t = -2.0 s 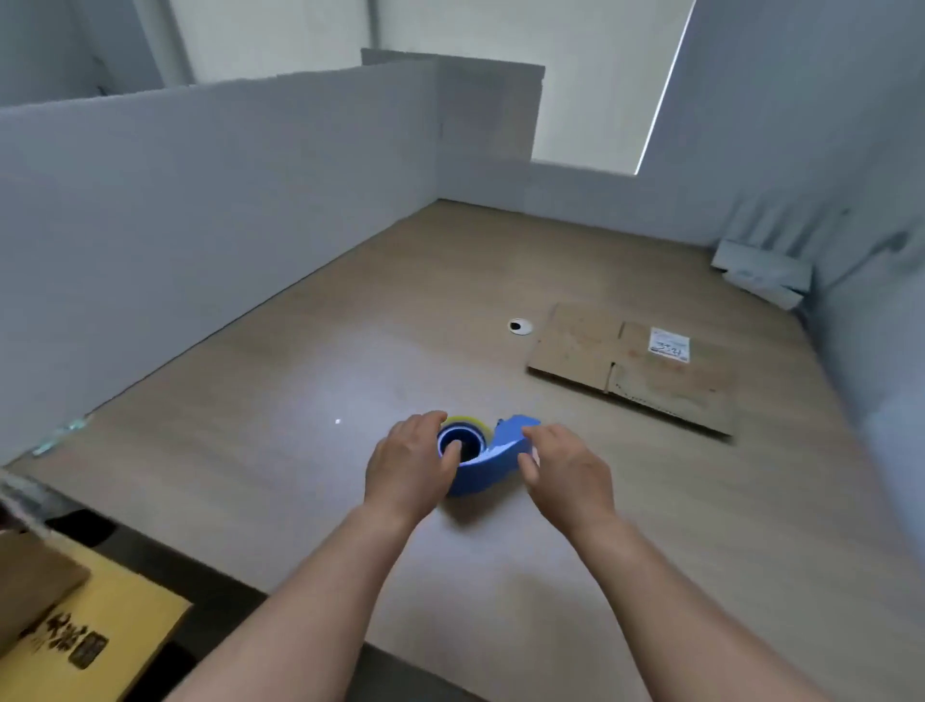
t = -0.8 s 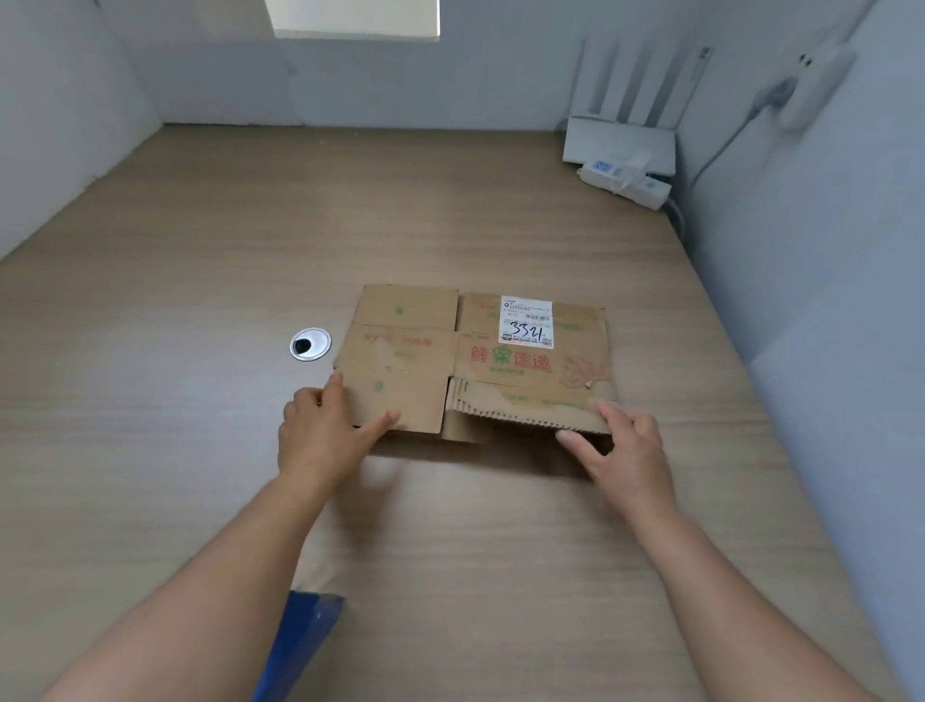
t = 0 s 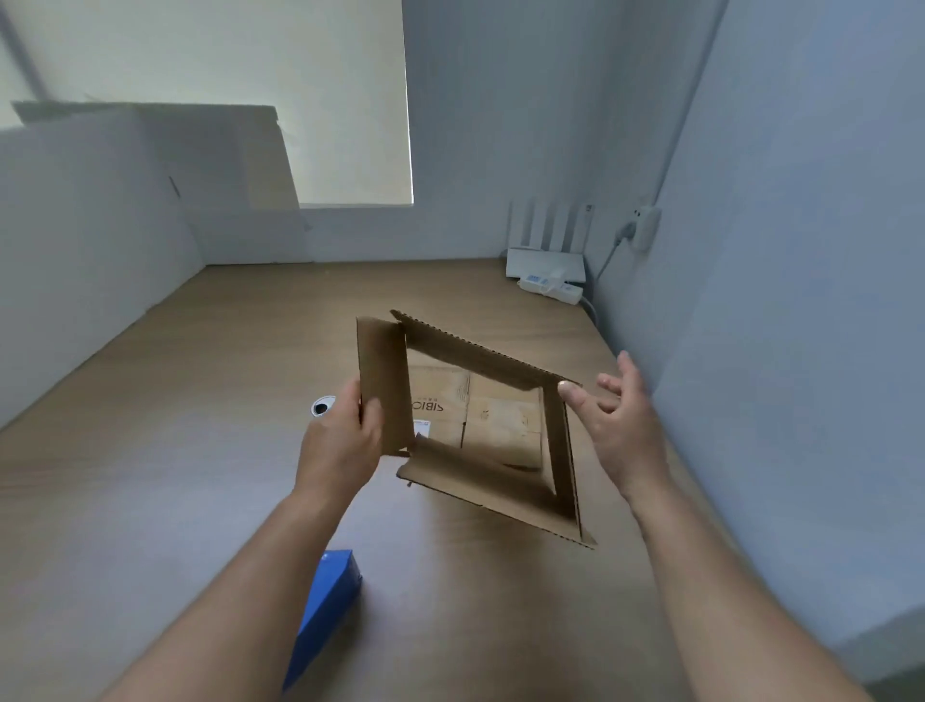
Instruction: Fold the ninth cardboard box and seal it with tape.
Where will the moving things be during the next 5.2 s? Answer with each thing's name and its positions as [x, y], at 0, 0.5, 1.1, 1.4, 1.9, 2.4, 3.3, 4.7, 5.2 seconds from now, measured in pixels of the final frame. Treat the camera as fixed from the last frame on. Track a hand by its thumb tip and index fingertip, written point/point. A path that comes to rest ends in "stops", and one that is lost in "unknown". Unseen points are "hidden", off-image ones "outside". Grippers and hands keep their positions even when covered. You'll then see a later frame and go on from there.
cardboard box with label marked 3321: [474, 431] [489, 541] [478, 578] [475, 550] [474, 554] [493, 509] [464, 571] [473, 593] [484, 597]
left hand: [363, 400]/[369, 409] [370, 470]/[371, 487] [380, 524]/[430, 547] [409, 549]/[364, 485] [401, 521]/[369, 503] [407, 489]/[409, 470] [361, 557]/[393, 567] [420, 652]/[371, 523] [455, 662]/[367, 518]
right hand: [560, 385]/[614, 354] [572, 434]/[591, 465] [586, 588]/[549, 520] [542, 546]/[577, 438] [534, 498]/[564, 475] [564, 498]/[577, 457] [551, 626]/[557, 541] [548, 584]/[579, 495] [516, 478]/[550, 456]

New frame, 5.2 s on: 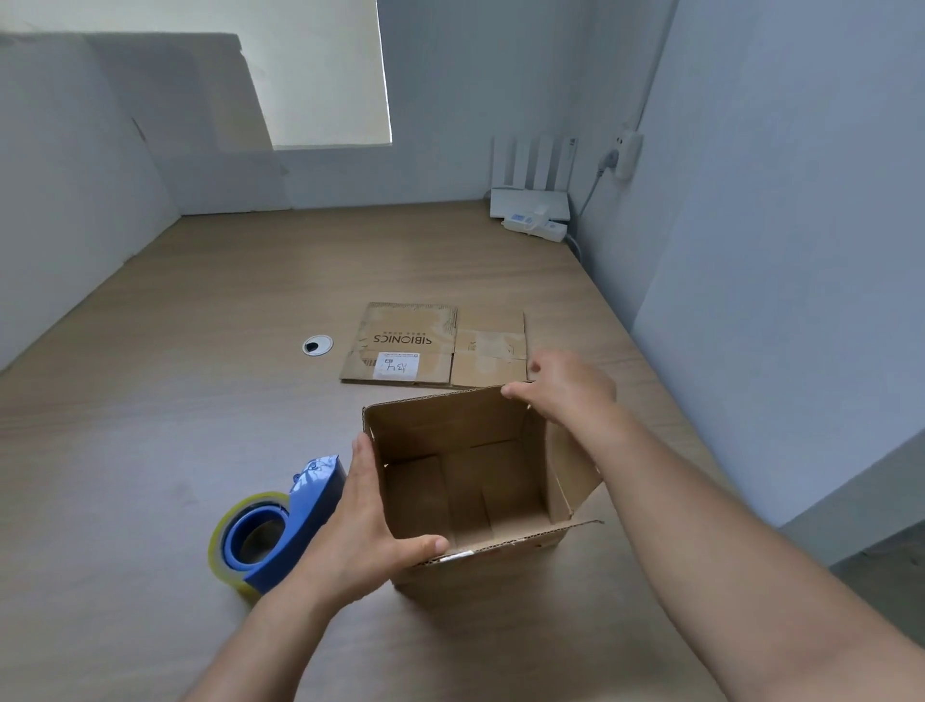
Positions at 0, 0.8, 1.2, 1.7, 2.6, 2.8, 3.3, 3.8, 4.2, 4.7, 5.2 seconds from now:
blue tape dispenser: [279, 528] [279, 528] [279, 528] [279, 528] [282, 512] [281, 509] [406, 442] [408, 474] [410, 472] [405, 453] [401, 455]
cardboard box with label marked 3321: [474, 485] [472, 484] [472, 496] [462, 486] [434, 483] [436, 483] [447, 492] [464, 493] stops
left hand: [449, 532]/[363, 419] [423, 489]/[400, 461] [414, 496]/[358, 465] [409, 496]/[398, 461] [323, 505]/[279, 525] [316, 506]/[288, 536] [423, 458]/[395, 446] [421, 498]/[402, 471] [421, 491]/[404, 467] [451, 428]/[397, 451] [452, 435]/[407, 441]
right hand: [501, 384]/[532, 366] [529, 403]/[526, 384] [531, 463]/[525, 446] [511, 468]/[514, 430] [479, 468]/[496, 427] [480, 468]/[496, 426] [480, 464]/[496, 422] [496, 438]/[491, 400] [472, 449]/[470, 448] [500, 428]/[502, 438] [541, 428]/[539, 439]

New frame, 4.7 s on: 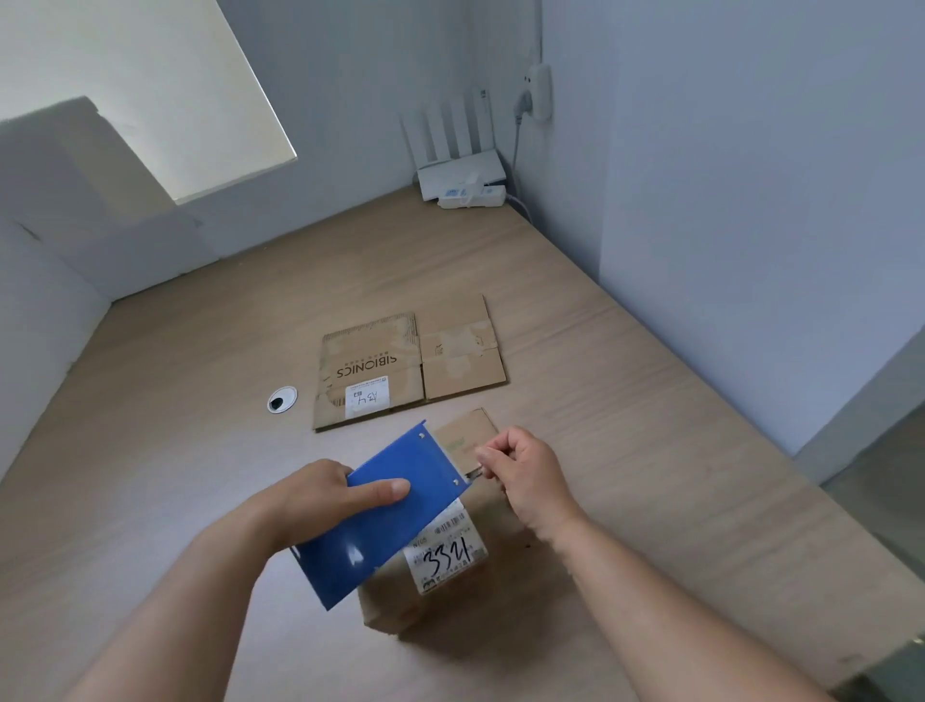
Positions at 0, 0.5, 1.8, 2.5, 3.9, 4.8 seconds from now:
blue tape dispenser: [379, 515] [382, 510] [429, 496] [432, 500] [253, 613] [257, 598]
cardboard box with label marked 3321: [445, 533] [445, 533] [445, 533] [473, 534] [439, 533] [426, 532]
left hand: [416, 477]/[372, 511] [428, 474]/[386, 491] [477, 458]/[431, 472] [480, 460]/[441, 468] [279, 569]/[249, 585] [348, 524]/[336, 537]
right hand: [479, 446]/[483, 457] [522, 431]/[523, 444] [562, 424]/[559, 450] [528, 431]/[537, 457] [501, 438]/[515, 466] [492, 451]/[511, 466]

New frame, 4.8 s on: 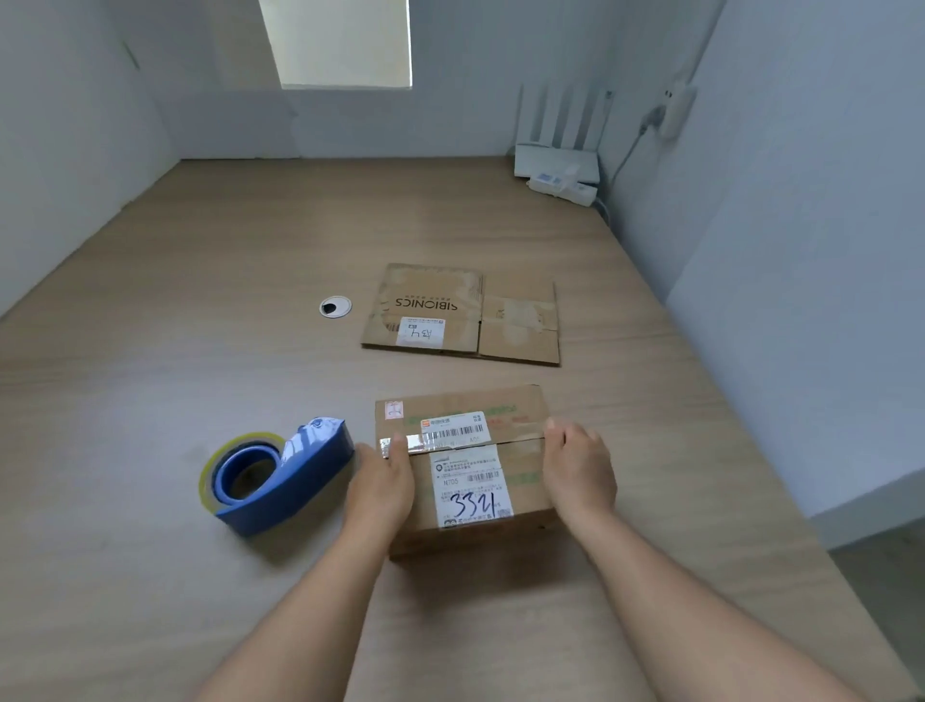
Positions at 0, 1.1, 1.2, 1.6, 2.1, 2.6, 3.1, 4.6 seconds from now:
blue tape dispenser: [277, 475] [277, 475] [277, 475] [277, 475] [279, 471] [283, 455] [425, 440] [333, 514]
cardboard box with label marked 3321: [467, 466] [494, 495] [497, 494] [503, 456] [486, 440] [483, 439] [499, 447] [499, 447]
left hand: [396, 434]/[370, 444] [532, 572]/[408, 485] [529, 561]/[407, 484] [506, 538]/[427, 444] [362, 461]/[325, 439] [331, 462]/[290, 477] [424, 468]/[425, 440] [391, 490]/[342, 509]
right hand: [551, 415]/[556, 436] [453, 396]/[478, 369] [466, 411]/[473, 376] [505, 516]/[500, 444] [506, 514]/[493, 421] [492, 471]/[494, 417] [478, 414]/[473, 373] [580, 478]/[588, 492]

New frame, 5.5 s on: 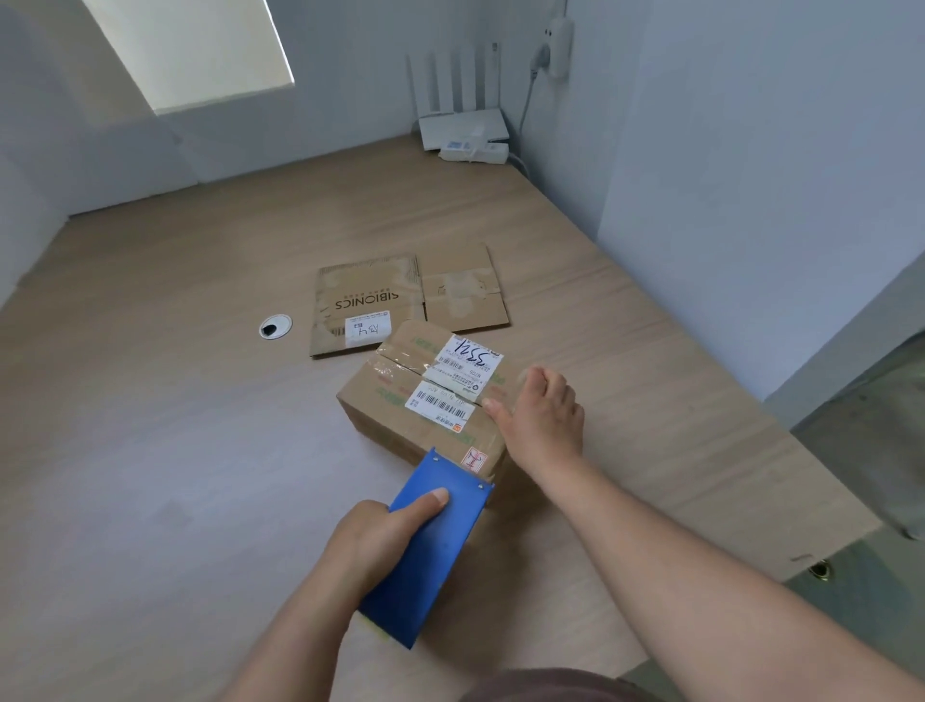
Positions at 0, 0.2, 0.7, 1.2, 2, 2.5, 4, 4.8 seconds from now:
blue tape dispenser: [425, 550] [405, 599] [368, 528] [291, 503] [294, 517] stops
cardboard box with label marked 3321: [438, 401] [439, 409] [457, 409] [444, 407] [442, 391] [450, 381] [470, 393] [473, 408]
left hand: [440, 492]/[414, 538] [420, 528]/[392, 591] [390, 481]/[356, 509] [325, 496]/[275, 497] [465, 459]/[413, 399] [399, 461]/[377, 433] [474, 431]/[451, 415] [461, 449]/[410, 461]
right hand: [486, 395]/[533, 366] [487, 395]/[535, 367] [490, 401]/[550, 379] [482, 409]/[529, 393] [481, 453]/[476, 365] [518, 414]/[496, 370] [509, 393]/[533, 339] [499, 430]/[518, 368]

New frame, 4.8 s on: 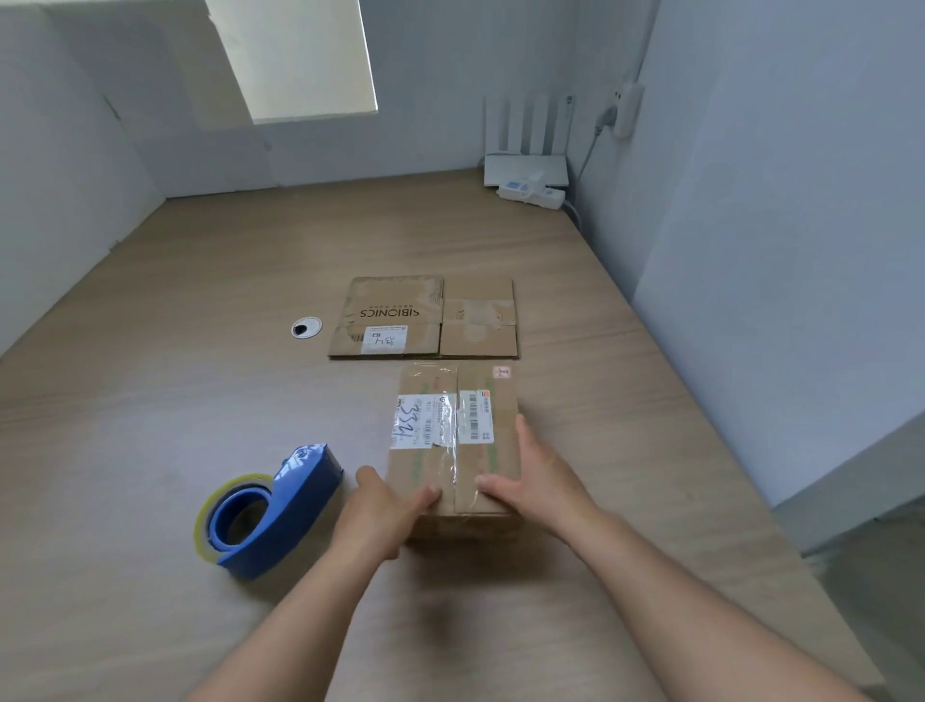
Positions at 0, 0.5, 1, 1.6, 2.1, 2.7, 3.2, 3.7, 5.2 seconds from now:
blue tape dispenser: [270, 512] [269, 499] [296, 486] [363, 474] [372, 478] [360, 473] [260, 526] [311, 524] [281, 486]
cardboard box with label marked 3321: [455, 446] [440, 427] [440, 425] [429, 422] [429, 422] [429, 422] [429, 422] [429, 422] [409, 433]
left hand: [434, 483]/[386, 484] [305, 499]/[268, 506] [320, 493]/[302, 506] [359, 502]/[364, 480] [365, 504]/[375, 477] [384, 453]/[358, 468] [308, 488]/[263, 520] [355, 484]/[305, 512] [308, 486]/[280, 488]
right hand: [475, 474]/[511, 415] [467, 446]/[492, 382] [467, 428]/[487, 378] [422, 401]/[418, 408] [427, 424]/[419, 419] [469, 399]/[472, 416] [536, 444]/[539, 460] [526, 454]/[527, 465] [493, 439]/[500, 444]

